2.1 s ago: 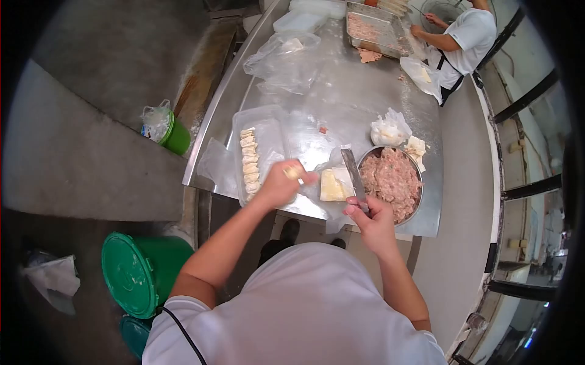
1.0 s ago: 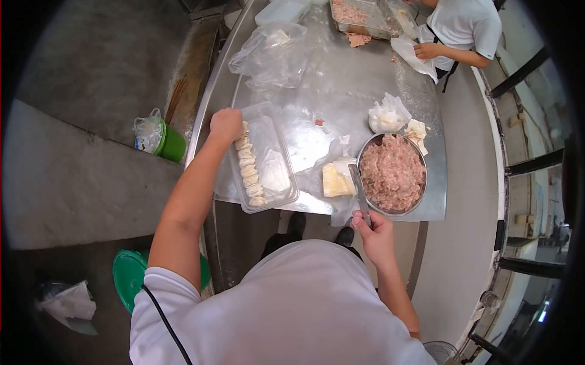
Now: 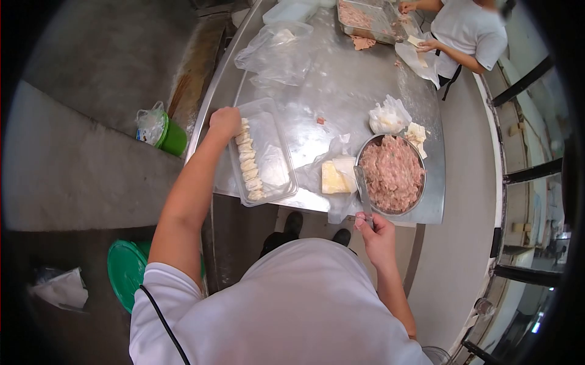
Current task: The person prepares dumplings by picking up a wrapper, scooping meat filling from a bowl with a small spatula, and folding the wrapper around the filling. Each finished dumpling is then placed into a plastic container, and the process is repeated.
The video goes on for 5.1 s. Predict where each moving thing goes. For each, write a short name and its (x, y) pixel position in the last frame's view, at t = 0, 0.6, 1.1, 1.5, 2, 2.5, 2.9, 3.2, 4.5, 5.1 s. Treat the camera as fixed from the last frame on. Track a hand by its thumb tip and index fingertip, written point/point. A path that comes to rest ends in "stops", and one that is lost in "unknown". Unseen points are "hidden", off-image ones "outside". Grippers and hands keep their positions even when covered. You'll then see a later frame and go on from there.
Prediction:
flat metal spatula: (363, 194) (366, 194) (368, 198) (366, 199) (369, 198) (406, 216) (404, 217) (390, 212) (347, 205) (292, 201)
dumpling wrapper / dumpling: hidden hidden (336, 174) (335, 176) (325, 164) (331, 175) (342, 185) (337, 185) (313, 188) (282, 212)
left hand: (233, 123)/(233, 119) (340, 195)/(340, 185) (338, 187)/(337, 187) (333, 183)/(334, 184) (311, 168)/(316, 165) (325, 166)/(331, 160) (338, 176)/(346, 172) (327, 171)/(340, 169) (322, 202)/(319, 190) (299, 217)/(288, 218)
right hand: (358, 219)/(357, 216) (360, 217)/(359, 215) (363, 223)/(361, 223) (361, 223)/(359, 221) (367, 219)/(362, 221) (415, 231)/(414, 218) (415, 232)/(412, 225) (402, 226)/(397, 224) (373, 221)/(359, 206) (296, 196)/(295, 202)

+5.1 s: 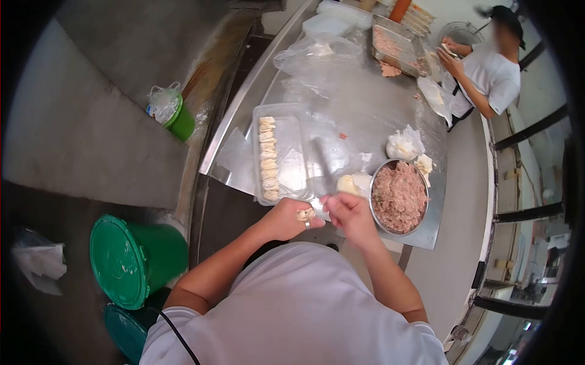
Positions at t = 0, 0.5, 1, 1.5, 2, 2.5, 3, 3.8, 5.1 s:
flat metal spatula: (322, 206) (288, 135) (285, 133) (285, 136) (285, 131) (292, 139) (297, 142) (360, 175) (412, 236)
dumpling wrapper / dumpling: (306, 215) (247, 184) (264, 153) (265, 148) (265, 146) (264, 138) (270, 140) hidden (287, 159)
left hand: (323, 223)/(309, 222) (264, 181)/(263, 189) (273, 169)/(261, 155) (272, 169)/(262, 158) (272, 175)/(265, 161) (258, 153)/(258, 142) (263, 151)/(263, 149) (277, 152)/(281, 149) (356, 192)/(358, 193)
right hand: (328, 202)/(323, 208) (274, 141)/(271, 141) (274, 139)/(271, 141) (276, 140)/(273, 142) (276, 137)/(273, 140) (281, 144)/(277, 145) (286, 147)/(282, 147) (347, 173)/(342, 169) (415, 252)/(413, 247)

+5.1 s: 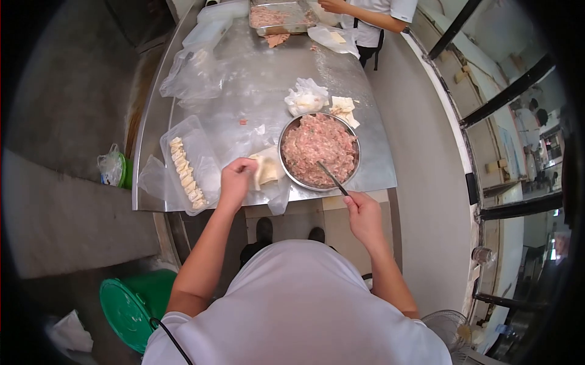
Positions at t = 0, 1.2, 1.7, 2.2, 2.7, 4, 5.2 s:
flat metal spatula: (337, 183) (300, 185) (303, 186) (314, 186) (351, 210) (284, 197) (233, 185)
dumpling wrapper / dumpling: (260, 170) (283, 180) (277, 172) (290, 171) (292, 173) (257, 183) (176, 178)
left hand: (253, 167)/(257, 167) (265, 168)/(284, 164) (259, 160)/(280, 154) (268, 164)/(284, 156) (274, 162)/(292, 158) (265, 196)/(261, 186) (191, 172)/(185, 187)
right hand: (348, 199)/(346, 194) (318, 204)/(311, 187) (323, 211)/(316, 193) (326, 208)/(321, 190) (359, 223)/(355, 216) (310, 210)/(295, 200) (232, 208)/(235, 210)

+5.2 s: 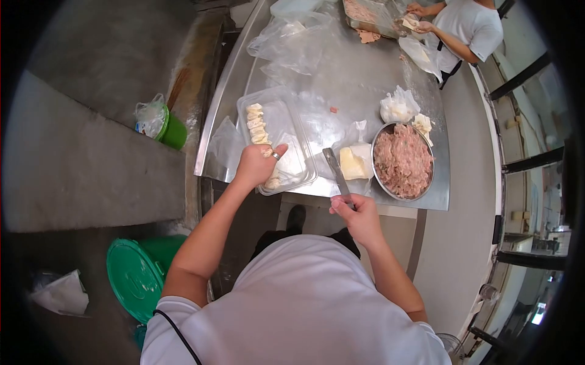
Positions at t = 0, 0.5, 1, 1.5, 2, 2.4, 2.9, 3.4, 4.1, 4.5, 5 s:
flat metal spatula: (339, 177) (352, 186) (364, 183) (386, 185) (398, 189) (414, 197) (427, 204) (417, 198) (412, 197) (410, 202) (403, 205)
dumpling wrapper / dumpling: (265, 151) (281, 180) (279, 178) (278, 180) stops
dumpling wrapper / dumpling: hidden hidden hidden hidden (363, 164) (364, 163) (359, 160) (367, 184) (379, 203) (384, 194) (384, 193)
left hand: (285, 149)/(271, 163) (282, 184)/(279, 177) (282, 182)/(279, 177) (280, 197)/(280, 186) (361, 185)/(360, 175) (364, 173)/(361, 171) (357, 146)/(359, 145) (363, 167)/(369, 166) (375, 187)/(384, 189) (376, 176)/(389, 177) (375, 177)/(387, 176)
right hand: (334, 202)/(332, 203) (344, 206)/(342, 207) (357, 204)/(354, 205) (381, 208)/(377, 209) (394, 209)/(390, 210) (409, 215)/(405, 216) (439, 216)/(437, 206) (426, 212)/(426, 212) (415, 207)/(409, 208) (417, 219)/(416, 206) (412, 228)/(413, 211)

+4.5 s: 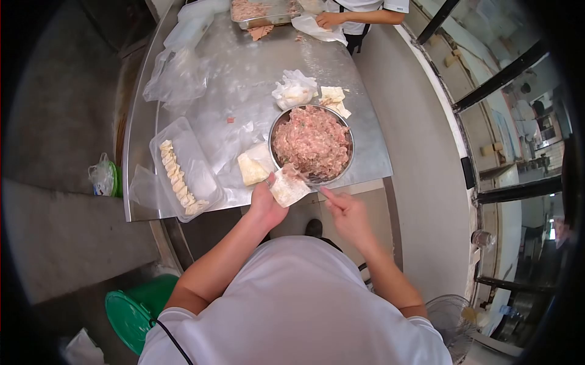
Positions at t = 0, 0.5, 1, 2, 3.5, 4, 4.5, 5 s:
flat metal spatula: (314, 187) (307, 192) (335, 194) (309, 214) (221, 181) (248, 192) (273, 193) (300, 186)
dumpling wrapper / dumpling: (289, 187) (287, 186) (296, 218) (294, 207) (155, 192) (180, 187) (196, 200) hidden
left hand: (272, 173)/(289, 168) (269, 174)/(286, 168) (290, 208)/(298, 206) (266, 189)/(295, 187) (169, 182)/(174, 188) (190, 191)/(189, 190) (195, 200)/(189, 199) (226, 178)/(221, 175)
right hand: (329, 202)/(323, 189) (329, 213)/(320, 195) (349, 210)/(343, 199) (334, 229)/(321, 216) (223, 207)/(226, 206) (247, 215)/(248, 218) (272, 217)/(271, 218) (299, 208)/(298, 210)

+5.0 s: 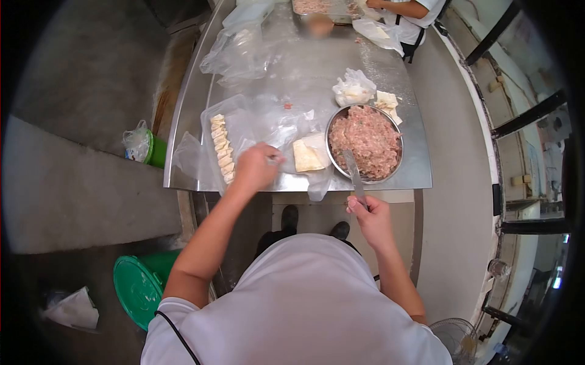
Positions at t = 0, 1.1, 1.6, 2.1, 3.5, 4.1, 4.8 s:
flat metal spatula: (356, 179) (371, 174) (367, 181) (365, 174) (362, 183) (352, 193) (337, 187)
dumpling wrapper / dumpling: (310, 154) (304, 159) (307, 162) (338, 156) (335, 185) (331, 178) (312, 173)
left hand: (282, 160)/(277, 156) (295, 148)/(305, 146) (297, 148)/(310, 146) (320, 145)/(336, 143) (322, 171)/(336, 172) (313, 161)/(331, 161) (322, 191)/(320, 177)
right hand: (352, 200)/(349, 202) (377, 185)/(373, 171) (377, 191)/(374, 183) (383, 197)/(375, 178) (377, 194)/(370, 187) (371, 214)/(359, 194) (363, 204)/(349, 192)

